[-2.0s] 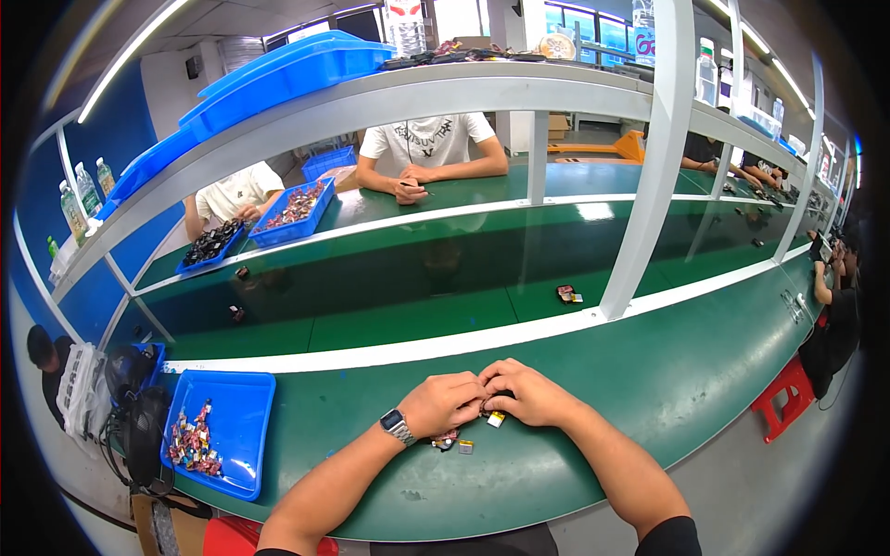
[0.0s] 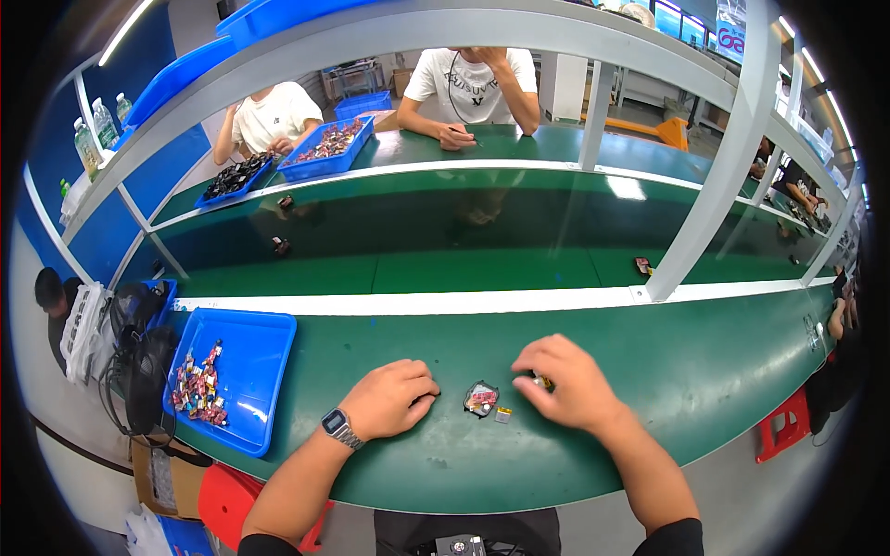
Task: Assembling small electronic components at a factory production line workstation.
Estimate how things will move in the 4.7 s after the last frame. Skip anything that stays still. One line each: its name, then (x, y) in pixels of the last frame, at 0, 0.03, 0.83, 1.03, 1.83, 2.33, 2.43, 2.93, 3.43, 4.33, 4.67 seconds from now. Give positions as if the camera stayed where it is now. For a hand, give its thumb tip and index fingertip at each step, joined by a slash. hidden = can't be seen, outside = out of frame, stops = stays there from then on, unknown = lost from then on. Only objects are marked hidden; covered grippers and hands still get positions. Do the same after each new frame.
black electronic module with red circuit board and wired battery: (481, 400) (481, 400) (481, 402) (483, 403) (466, 397) (462, 398) (463, 398) (465, 398) stops
left hand: (427, 396)/(427, 394) (426, 396)/(427, 393) (436, 365)/(434, 361) (436, 366)/(435, 363) (445, 386)/(447, 385) (449, 395)/(450, 390) (449, 396)/(452, 391) (452, 392)/(456, 384) (446, 388)/(448, 385) (450, 403)/(456, 393) (452, 405)/(458, 395)
right hand: (522, 381)/(523, 366) (517, 387)/(517, 372) (490, 415)/(486, 404) (491, 418)/(491, 410) (468, 406)/(467, 399) stops

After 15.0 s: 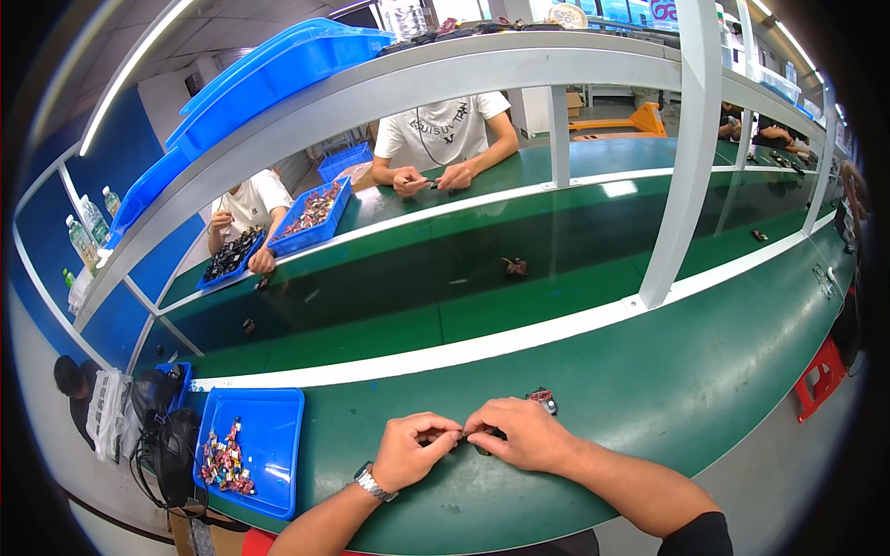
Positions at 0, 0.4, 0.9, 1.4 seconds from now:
right hand: (473, 440)/(472, 429) (473, 439)/(474, 428) (488, 450)/(484, 445) (489, 462)/(487, 460)

